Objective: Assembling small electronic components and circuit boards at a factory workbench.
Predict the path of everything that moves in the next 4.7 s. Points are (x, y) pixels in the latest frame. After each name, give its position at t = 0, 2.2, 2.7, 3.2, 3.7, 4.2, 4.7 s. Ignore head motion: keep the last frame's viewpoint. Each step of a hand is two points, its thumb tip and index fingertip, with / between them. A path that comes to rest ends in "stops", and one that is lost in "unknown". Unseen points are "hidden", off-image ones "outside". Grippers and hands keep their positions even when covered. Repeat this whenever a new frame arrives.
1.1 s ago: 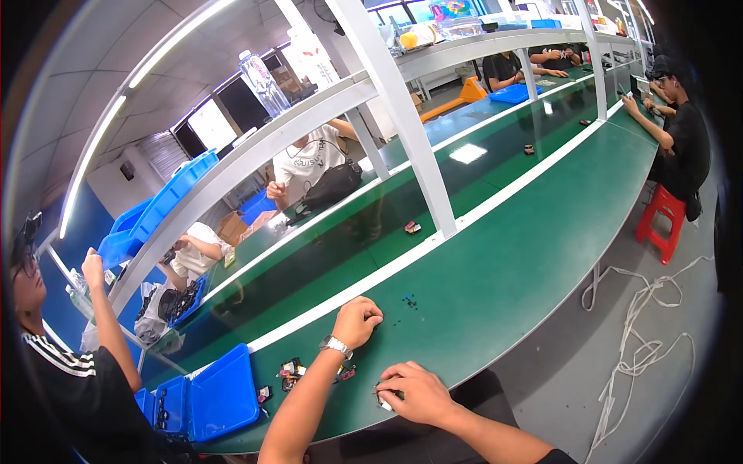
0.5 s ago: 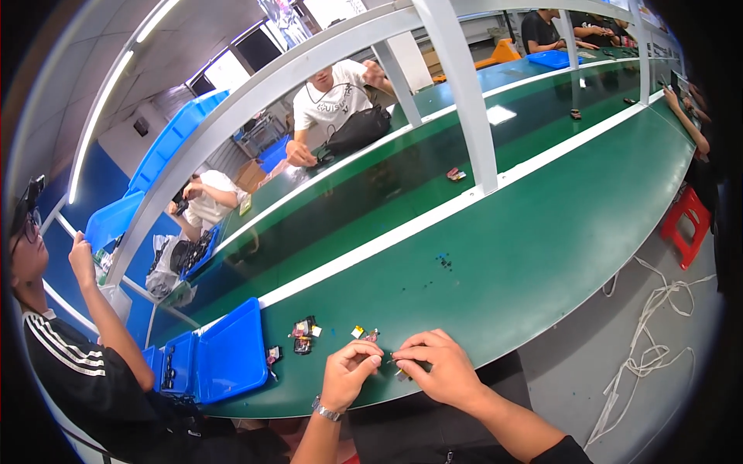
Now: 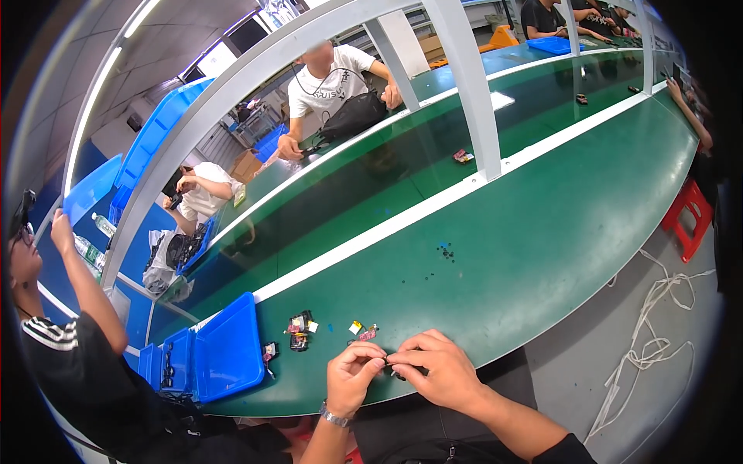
small black electronic assembly with circuit board and battery: (395, 368) (398, 374) (386, 394) (385, 401) (386, 405) (389, 403) (390, 400)
left hand: (380, 361)/(379, 356) (396, 365)/(397, 351) (388, 387)/(390, 370) (385, 405)/(386, 392) (383, 412)/(381, 399) (385, 411)/(383, 398) (388, 407)/(382, 392)
right hand: (397, 369)/(392, 359) (405, 373)/(398, 368) (401, 387)/(400, 382) (402, 411)/(401, 405) (400, 415)/(395, 408) (397, 414)/(392, 406) (396, 412)/(389, 402)

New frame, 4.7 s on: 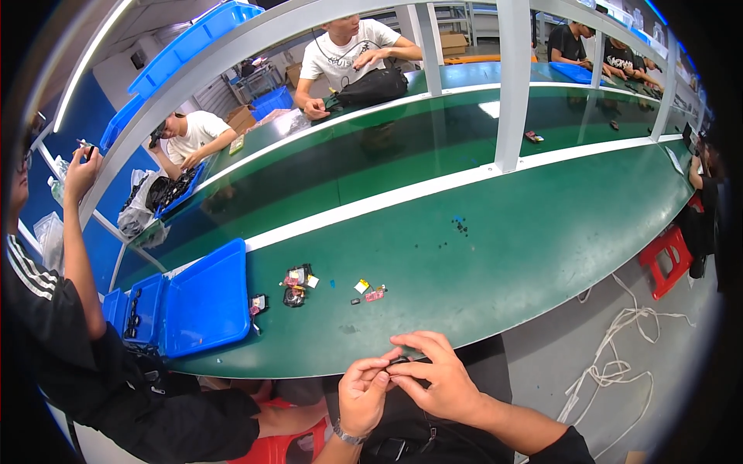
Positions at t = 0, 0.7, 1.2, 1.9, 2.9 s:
small black electronic assembly with circuit board and battery: (401, 363) (394, 363) (394, 362) (373, 330) (351, 170)
left hand: (384, 375)/(379, 359) (385, 371)/(382, 353) (386, 371)/(384, 353) (357, 325)/(353, 307) (287, 336)/(289, 324)
right hand: (396, 380)/(391, 368) (403, 372)/(400, 361) (404, 372)/(400, 364) (427, 343)/(421, 324) (394, 308)/(391, 293)

